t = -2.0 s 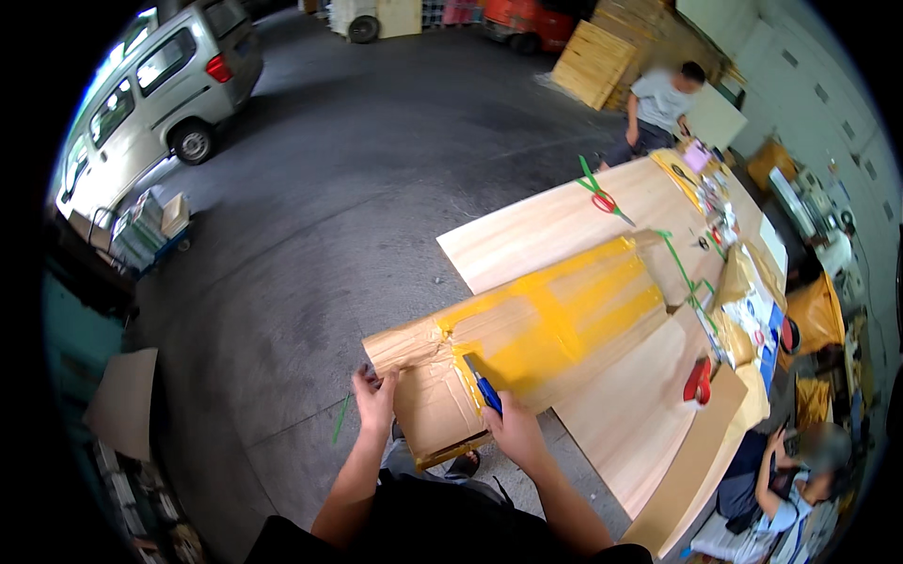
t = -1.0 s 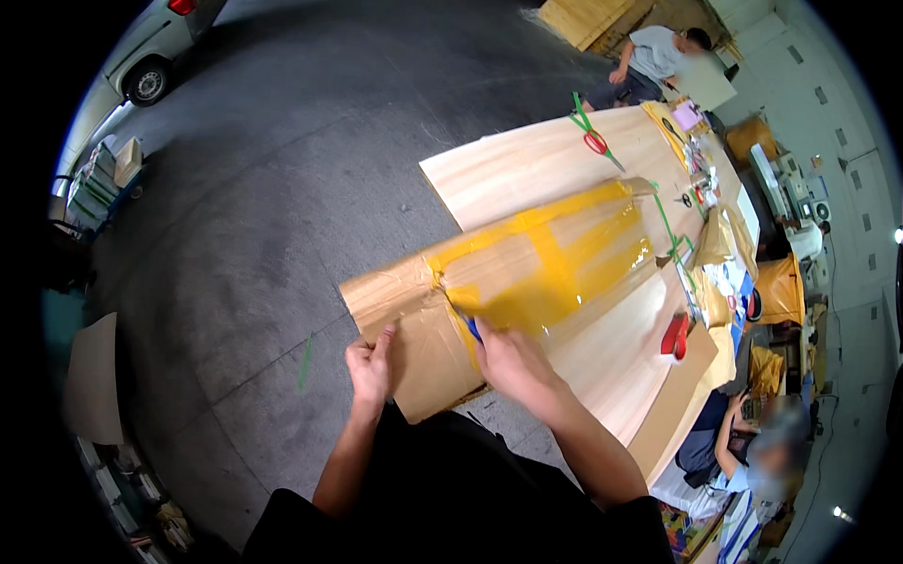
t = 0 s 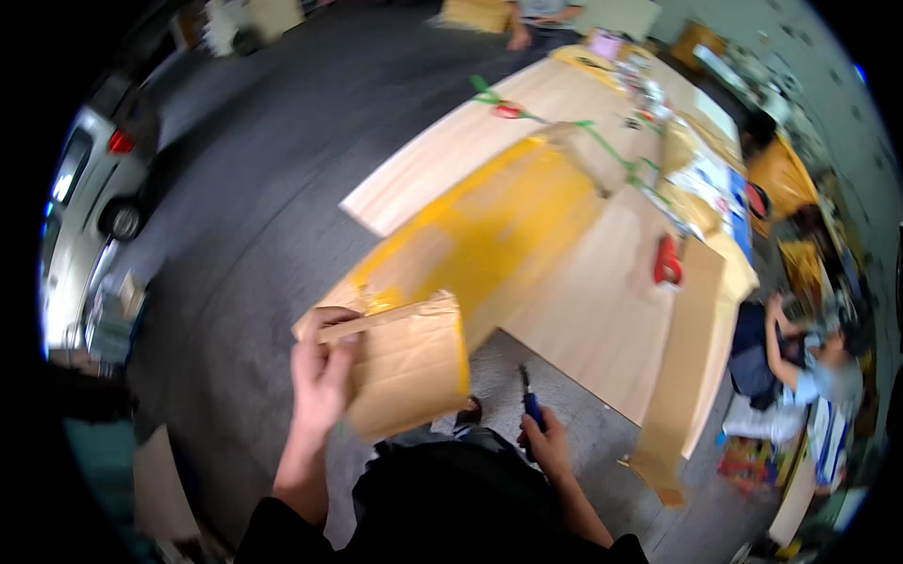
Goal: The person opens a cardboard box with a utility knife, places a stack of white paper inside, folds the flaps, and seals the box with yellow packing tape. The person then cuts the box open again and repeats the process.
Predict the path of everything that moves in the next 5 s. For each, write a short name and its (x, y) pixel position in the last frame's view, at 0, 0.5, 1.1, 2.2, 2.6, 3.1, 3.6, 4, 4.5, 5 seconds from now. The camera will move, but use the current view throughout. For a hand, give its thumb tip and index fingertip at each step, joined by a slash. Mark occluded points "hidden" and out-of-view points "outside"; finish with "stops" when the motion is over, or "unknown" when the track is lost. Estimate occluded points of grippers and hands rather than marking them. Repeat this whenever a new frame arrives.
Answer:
blue utility knife: (532, 403) (571, 462) (473, 397) (443, 391) (551, 412) (550, 400) (520, 361) (408, 324) (402, 322) (409, 319)
long cardboard box with yellow tape: (473, 240) (473, 240) (452, 258) (452, 254) (466, 262) (477, 260) (443, 255) stops
square cardboard piece with creased edge: (402, 367) (685, 367) (683, 351) stops
folded cardboard piece with yellow tape: (342, 332) (342, 332) (342, 332) (342, 332) (342, 332) (342, 332) (342, 332) (364, 338) stops
wide rectangular cardboard piece: (392, 386) (392, 386) (388, 379) (401, 394) (407, 396) (425, 405) (397, 401) stops
left hand: (349, 336)/(348, 317) (640, 361)/(636, 353) (421, 402)/(406, 400) (444, 442)/(447, 419) (466, 388)/(461, 369) (474, 375)/(478, 355) (389, 358)/(382, 345) (383, 336)/(370, 338) (371, 335)/(367, 340) (364, 332)/(366, 338)
right hand: (525, 417)/(526, 416) (559, 469)/(558, 471) (472, 410)/(480, 399) (448, 401)/(454, 395) (546, 423)/(555, 420) (543, 412)/(550, 417) (506, 376)/(511, 373) (416, 337)/(416, 310) (413, 334)/(414, 310) (417, 327)/(413, 308)

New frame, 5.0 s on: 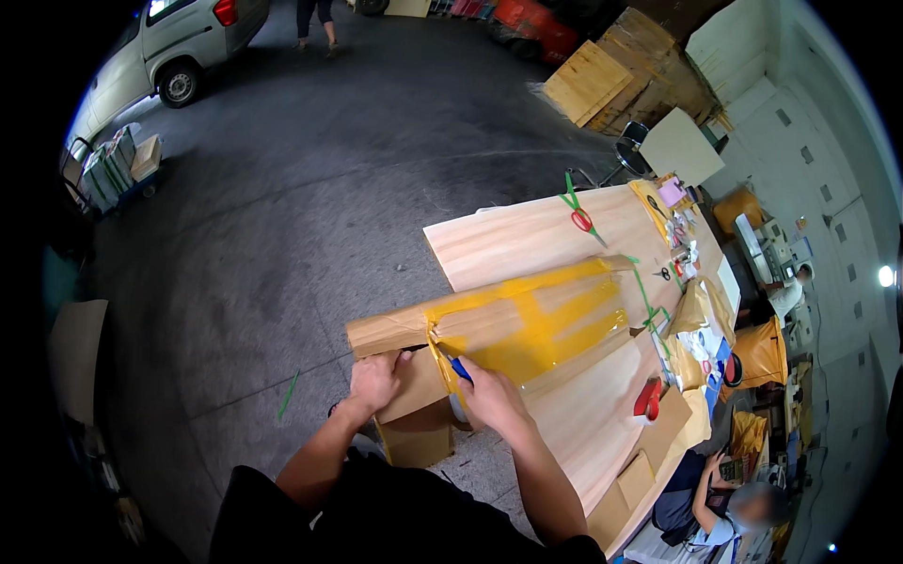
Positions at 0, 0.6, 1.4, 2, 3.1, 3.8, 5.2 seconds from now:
blue utility knife: (459, 368) (479, 426) (468, 431) (434, 347) (439, 346) (417, 376) (413, 345)
folded cardboard piece with yellow tape: (402, 360) (400, 359) (397, 371) (384, 373) (398, 376) (355, 303) (352, 304)
left hand: (405, 357)/(398, 360) (402, 357)/(392, 358) (389, 374)/(380, 373) (361, 373)/(366, 372) (370, 368)/(377, 380) (330, 269)/(334, 279) (324, 278)/(328, 288)
right hand: (464, 379)/(465, 360) (488, 430)/(487, 419) (482, 438)/(481, 431) (438, 364)/(441, 337) (449, 348)/(445, 349) (409, 389)/(422, 371) (406, 355)/(424, 340)

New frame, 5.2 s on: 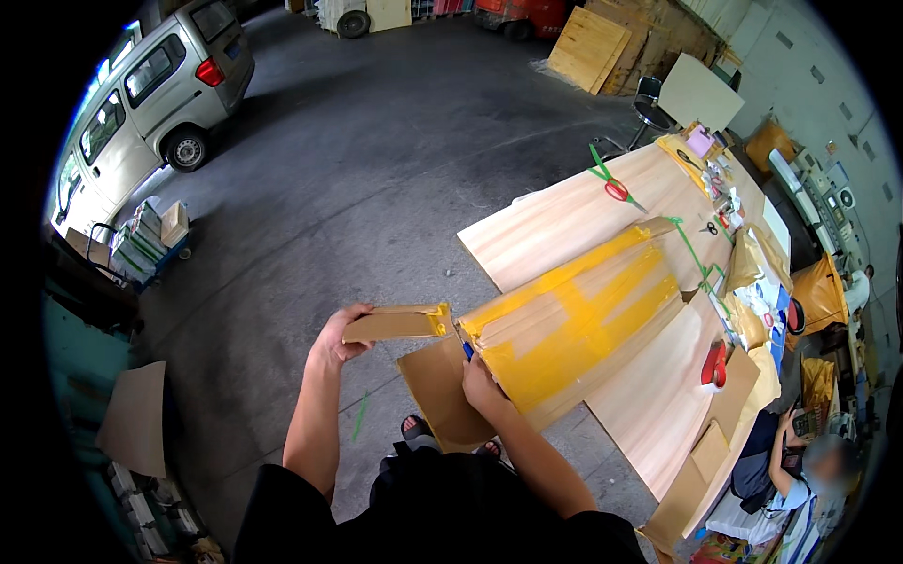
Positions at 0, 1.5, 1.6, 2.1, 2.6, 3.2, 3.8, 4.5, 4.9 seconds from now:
blue utility knife: (468, 351) (606, 544) (607, 531) (512, 401) (474, 337) (490, 350) (481, 345) (487, 359) (482, 355)
folded cardboard piece with yellow tape: (398, 324) (680, 463) stops
wide rectangular cardboard piece: (440, 395) (440, 395) (440, 395) (463, 404) (476, 397) (484, 405) (482, 405) (479, 411) (479, 413)
left hand: (366, 304)/(372, 313) (632, 455)/(628, 456) (580, 468)/(577, 471) (413, 378)/(420, 377) (443, 375)/(449, 384) (446, 379)/(451, 385) (435, 353)/(444, 372) (429, 357)/(436, 377) (429, 358)/(435, 377)
right hand: (463, 362)/(479, 344) (599, 542)/(592, 544) (596, 532)/(591, 535) (517, 420)/(523, 394) (479, 348)/(491, 357) (488, 362)/(493, 350) (487, 359)/(490, 342) (490, 375)/(496, 357) (484, 363)/(497, 366)

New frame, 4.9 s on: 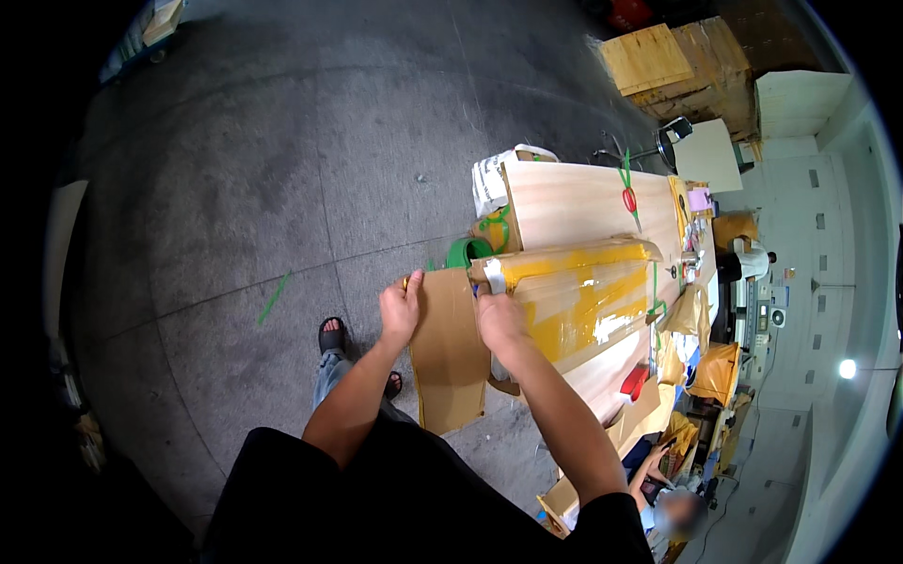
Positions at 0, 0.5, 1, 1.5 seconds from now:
blue utility knife: (477, 292) (487, 367) (492, 398) (481, 464)
wide rectangular cardboard piece: (449, 348) (447, 347) (441, 358) (479, 455)
left hand: (419, 272)/(412, 292) (415, 271)/(409, 295) (389, 278)/(388, 293) (418, 406)/(410, 406)
right hand: (479, 301)/(486, 308) (499, 389)/(499, 364) (494, 416)/(494, 391) (478, 468)/(463, 476)

